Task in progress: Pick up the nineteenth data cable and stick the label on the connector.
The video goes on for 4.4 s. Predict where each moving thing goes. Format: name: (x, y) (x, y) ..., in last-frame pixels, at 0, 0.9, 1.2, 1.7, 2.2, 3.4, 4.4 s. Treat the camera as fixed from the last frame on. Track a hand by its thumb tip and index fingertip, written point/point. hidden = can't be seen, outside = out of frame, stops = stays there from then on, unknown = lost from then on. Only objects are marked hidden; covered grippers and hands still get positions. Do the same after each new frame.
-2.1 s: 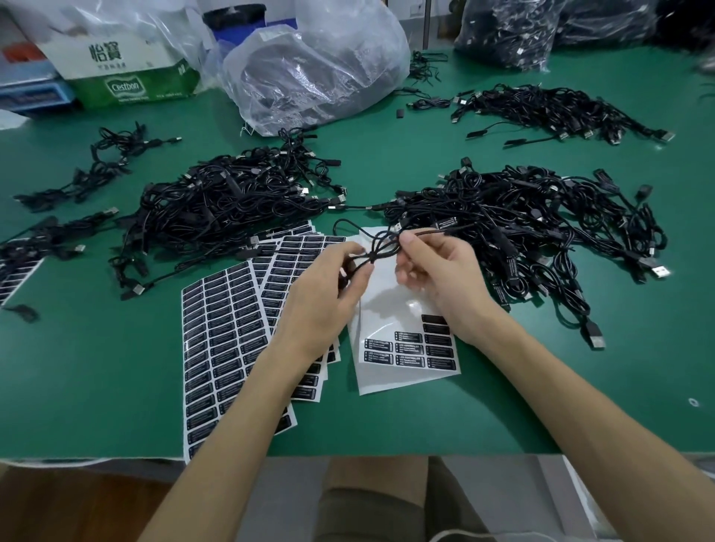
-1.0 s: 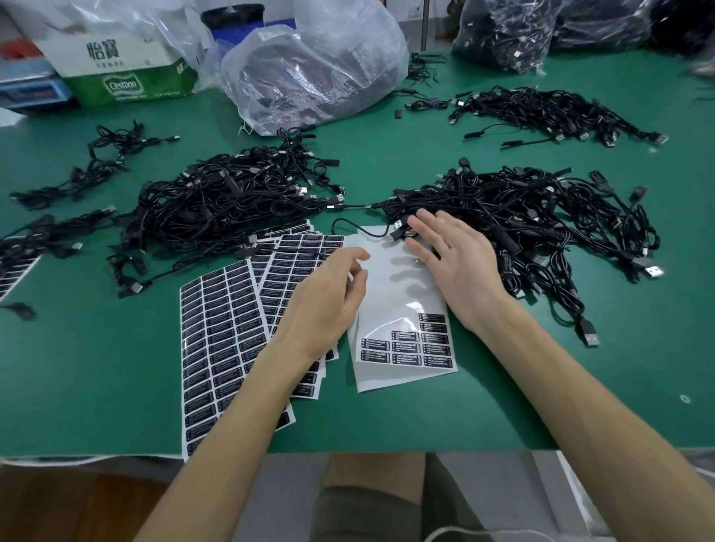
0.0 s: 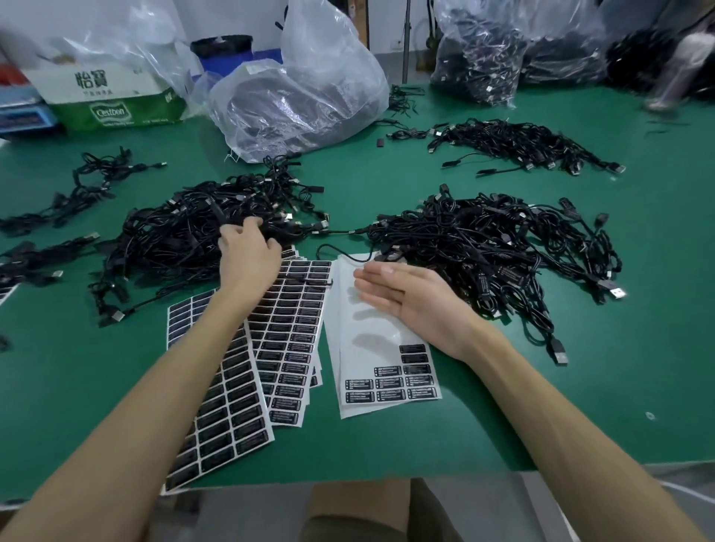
black coiled USB cable: (266, 232) (360, 249) (366, 275) (373, 257) (364, 245) (305, 332) (279, 304)
mostly used label sheet: (385, 344) (385, 344) (385, 344) (385, 344) (385, 344) (377, 327) (358, 313)
left hand: (271, 239)/(258, 221) (344, 241)/(353, 236) (347, 271)/(353, 281) (327, 264)/(329, 260) (285, 237)/(297, 232) (423, 379)/(397, 333) (377, 314)/(370, 304)
right hand: (379, 271)/(365, 267) (379, 274)/(364, 261) (378, 292)/(364, 274) (395, 269)/(387, 250) (391, 274)/(377, 251) (398, 249)/(367, 262) (378, 288)/(371, 272)

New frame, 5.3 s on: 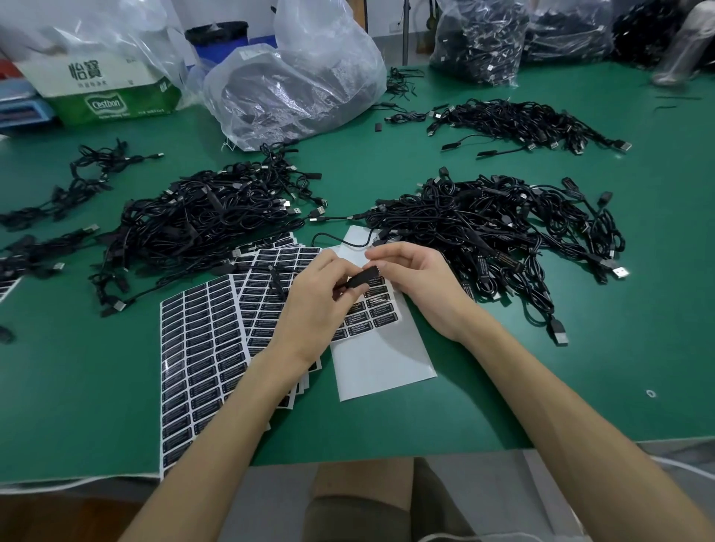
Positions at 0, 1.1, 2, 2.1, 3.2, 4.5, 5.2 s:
mostly used label sheet: (355, 297) (355, 315) stops
left hand: (364, 287)/(360, 280) (362, 274)/(361, 276) (340, 258)/(351, 257) (339, 260)/(350, 259) (350, 263)/(351, 271) (360, 274)/(357, 270) (367, 276)/(359, 270)

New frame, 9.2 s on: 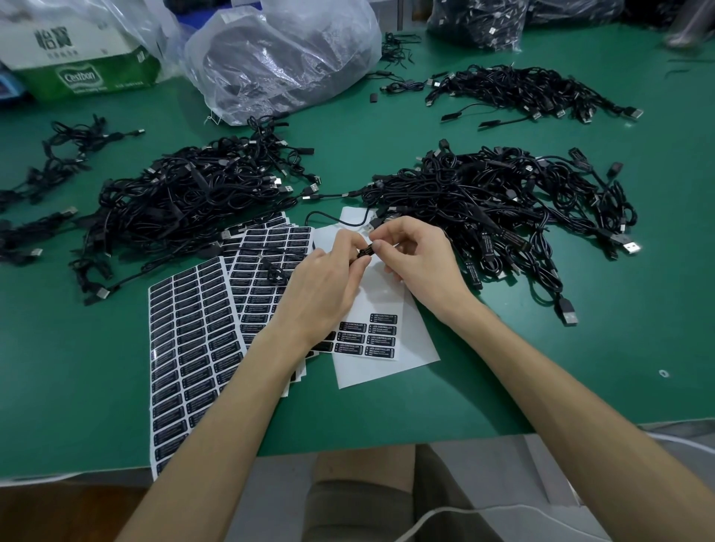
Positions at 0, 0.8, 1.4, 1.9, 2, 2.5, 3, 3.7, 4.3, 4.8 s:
black coiled USB cable: (276, 272) (275, 272) (276, 272) (276, 272) (276, 272) (275, 273) (273, 275) (267, 278) stops
left hand: (365, 256)/(360, 245) (366, 256)/(360, 243) (366, 256)/(362, 241) (364, 253)/(362, 244) (362, 253)/(361, 245) (363, 254)/(362, 243) (360, 256)/(363, 245) (352, 249)/(356, 247) stops

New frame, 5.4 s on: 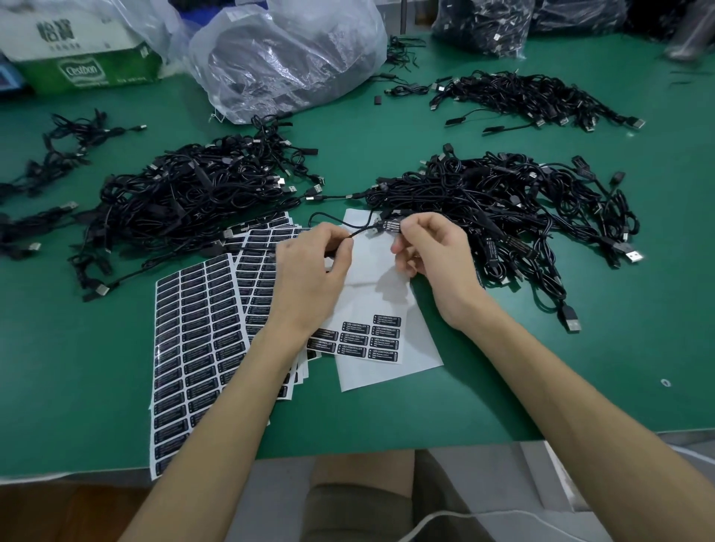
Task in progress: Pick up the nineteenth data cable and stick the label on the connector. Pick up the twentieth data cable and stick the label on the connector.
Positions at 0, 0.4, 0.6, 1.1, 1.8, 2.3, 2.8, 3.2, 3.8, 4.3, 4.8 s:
black coiled USB cable: (333, 248) (356, 237) (359, 231) (358, 234) (378, 208) (378, 208) hidden hidden hidden hidden hidden
black coiled USB cable: hidden hidden hidden hidden hidden hidden hidden (264, 200) (347, 210) (352, 246) (352, 246)
small black label sticker: (391, 226) (426, 197) hidden hidden hidden hidden hidden hidden hidden hidden hidden
full sheet of black labels: (202, 353) (202, 353) (202, 353) (202, 353) (202, 353) (202, 353) (171, 313) (41, 392) (4, 415) (4, 415) (74, 361)
left hand: (350, 239)/(353, 244) (352, 252)/(352, 232) (349, 252)/(355, 226) (351, 242)/(355, 226) (344, 245)/(352, 233) (354, 239)/(362, 233) (233, 191)/(230, 156) (257, 208)/(252, 186) (339, 215)/(340, 195) (230, 279)/(181, 282) (173, 300)/(166, 284)
right hand: (404, 227)/(402, 232) (438, 203)/(426, 203) (406, 213)/(395, 204) (388, 230)/(384, 245) (400, 227)/(410, 198) (385, 231)/(383, 210) (389, 231)/(370, 224) (388, 233)/(368, 230) (371, 241)/(365, 222) (382, 239)/(376, 242) (383, 241)/(378, 244)

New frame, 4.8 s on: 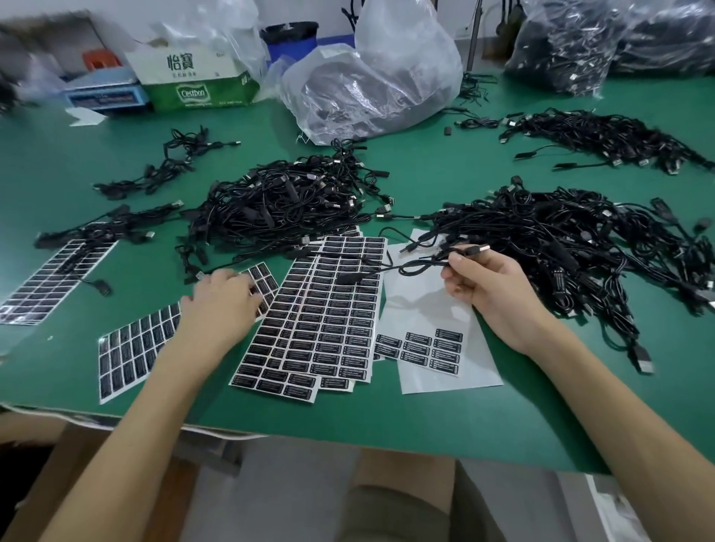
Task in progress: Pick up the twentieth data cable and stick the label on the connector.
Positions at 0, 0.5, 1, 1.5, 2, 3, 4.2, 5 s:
black coiled USB cable: (422, 263) (421, 264) (420, 263) (424, 247) (428, 248) (425, 238) (395, 206) (317, 293)
full sheet of black labels: (184, 330) (221, 346) (232, 348) stops
left hand: (257, 291)/(251, 278) (290, 290)/(276, 281) (361, 250)/(361, 237) (415, 250)/(413, 248) (418, 256)/(418, 241) (357, 228)/(367, 224) (430, 211)/(438, 192) (406, 279)/(408, 285)
right hand: (452, 260)/(447, 263) (451, 262)/(446, 264) (450, 261)/(445, 267) (453, 256)/(446, 262) (457, 255)/(454, 258) (464, 254)/(460, 250) (431, 275)/(420, 279) (431, 334)/(422, 310)

